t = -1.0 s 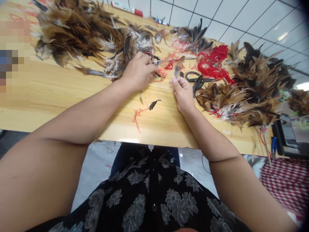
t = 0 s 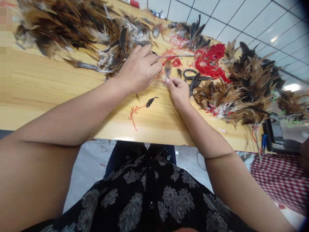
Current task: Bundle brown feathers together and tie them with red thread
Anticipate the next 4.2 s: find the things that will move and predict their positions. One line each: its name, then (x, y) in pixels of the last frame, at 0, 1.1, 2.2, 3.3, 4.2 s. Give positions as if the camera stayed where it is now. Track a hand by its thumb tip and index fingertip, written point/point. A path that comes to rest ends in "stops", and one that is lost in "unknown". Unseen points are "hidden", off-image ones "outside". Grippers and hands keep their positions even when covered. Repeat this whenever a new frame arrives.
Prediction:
left hand: (162, 76)/(151, 77) (155, 70)/(154, 70) (168, 79)/(156, 78) (147, 65)/(141, 66) (139, 72)/(137, 70)

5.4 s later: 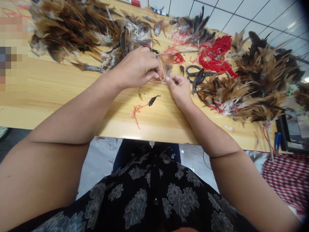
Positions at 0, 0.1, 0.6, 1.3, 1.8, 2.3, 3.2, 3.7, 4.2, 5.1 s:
small bunch of brown feathers: (167, 68) (166, 69) (167, 68) (171, 63) (170, 64) (168, 64) (168, 67) (163, 65) (171, 59) (173, 60)
left hand: (159, 79)/(157, 78) (160, 79)/(157, 78) (156, 74)/(157, 69) (161, 77)/(162, 75) (167, 74)/(159, 69) (169, 73)/(157, 71) (171, 81)/(164, 77) (170, 78)/(162, 73) (144, 55)/(148, 54) (152, 66)/(158, 72)
right hand: (156, 72)/(162, 82) (155, 74)/(162, 83) (156, 74)/(164, 85) (163, 68)/(169, 80) (160, 70)/(166, 81) (155, 71)/(165, 83) (155, 75)/(165, 84) (155, 74)/(165, 83) (162, 69)/(169, 81) (162, 67)/(165, 81)

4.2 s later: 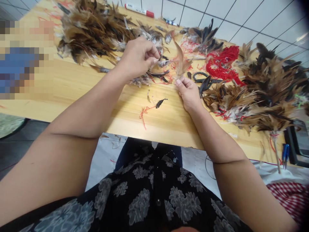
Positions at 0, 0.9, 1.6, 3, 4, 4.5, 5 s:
small bunch of brown feathers: (180, 66) (182, 66) (173, 71) hidden (176, 71) (175, 71) (182, 67)
left hand: (154, 61)/(158, 61) (162, 71)/(167, 77) (166, 72)/(169, 79) (165, 79)/(169, 85) (169, 79)/(171, 84) (168, 81)/(170, 85) (152, 66)/(163, 56)
right hand: (171, 75)/(176, 86) (171, 73)/(172, 85) (162, 78)/(171, 88) unknown

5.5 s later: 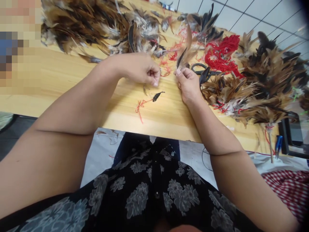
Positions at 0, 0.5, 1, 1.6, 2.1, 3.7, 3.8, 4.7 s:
small bunch of brown feathers: (183, 57) (180, 57) (181, 56) (176, 58) (183, 56) (167, 65) (166, 63) (162, 58)
left hand: (156, 83)/(152, 83) (155, 89)/(155, 91) (139, 66)/(142, 72) (146, 63)/(142, 60) (169, 55)/(154, 58) (171, 80)/(166, 75) (172, 73)/(167, 71) (170, 68)/(166, 72)
right hand: (170, 62)/(175, 78) (166, 66)/(174, 79) (169, 69)/(175, 80) (166, 70)/(174, 81) (166, 63)/(174, 79) (169, 79)/(167, 81) (167, 78)/(166, 80) (160, 73)/(167, 80)

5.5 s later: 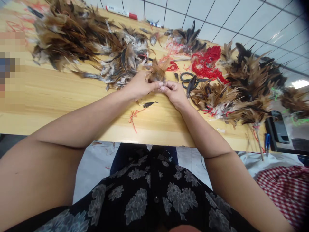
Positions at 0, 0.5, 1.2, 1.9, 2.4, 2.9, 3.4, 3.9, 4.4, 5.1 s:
small bunch of brown feathers: (158, 73) (156, 74) (158, 74) (172, 67) (172, 66) (172, 66) (172, 66) (168, 68) (161, 75) (173, 67)
left hand: (164, 86)/(157, 80) (163, 87)/(160, 81) (167, 88)/(160, 81) (143, 67)/(141, 66) (144, 68)/(141, 70) (144, 67)/(143, 66) (150, 63)/(144, 63) (157, 84)/(152, 81) (159, 87)/(152, 86) (152, 85)/(154, 88)
right hand: (147, 83)/(162, 91) (150, 82)/(161, 91) (157, 86)/(162, 90) (161, 70)/(167, 84) (163, 70)/(167, 84) (160, 68)/(166, 85) (159, 67)/(168, 84) (157, 69)/(166, 86) (150, 81)/(162, 90) (162, 71)/(164, 83)

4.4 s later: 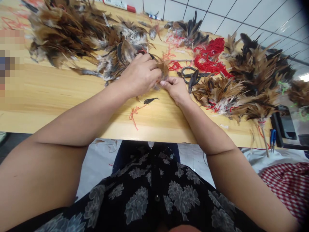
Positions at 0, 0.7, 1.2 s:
small bunch of brown feathers: (162, 70) (174, 62) hidden
left hand: (159, 83)/(152, 82) (152, 81)/(155, 84) (141, 61)/(142, 61)
right hand: (150, 77)/(162, 86) (162, 66)/(165, 79) unknown

